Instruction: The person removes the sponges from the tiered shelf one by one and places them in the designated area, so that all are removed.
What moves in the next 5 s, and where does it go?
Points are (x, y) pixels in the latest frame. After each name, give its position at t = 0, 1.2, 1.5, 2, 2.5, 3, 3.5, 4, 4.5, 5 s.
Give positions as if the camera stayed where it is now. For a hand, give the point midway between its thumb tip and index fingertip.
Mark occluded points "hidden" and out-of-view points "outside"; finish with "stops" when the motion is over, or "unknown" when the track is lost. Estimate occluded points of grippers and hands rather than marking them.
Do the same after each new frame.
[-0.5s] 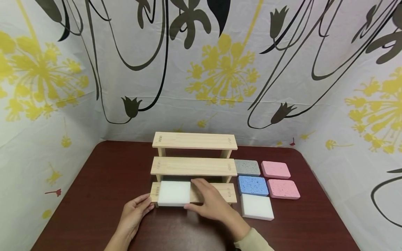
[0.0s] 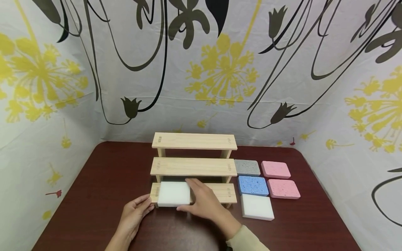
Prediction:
white sponge: (174, 193) (191, 199) (196, 198) (211, 200) (225, 197) (239, 197) (254, 198) (268, 199) (282, 203) (291, 204)
right hand: (185, 193) (200, 198) (205, 199) (220, 200) (234, 198) (248, 199) (262, 200) (278, 202) (290, 205) (300, 207)

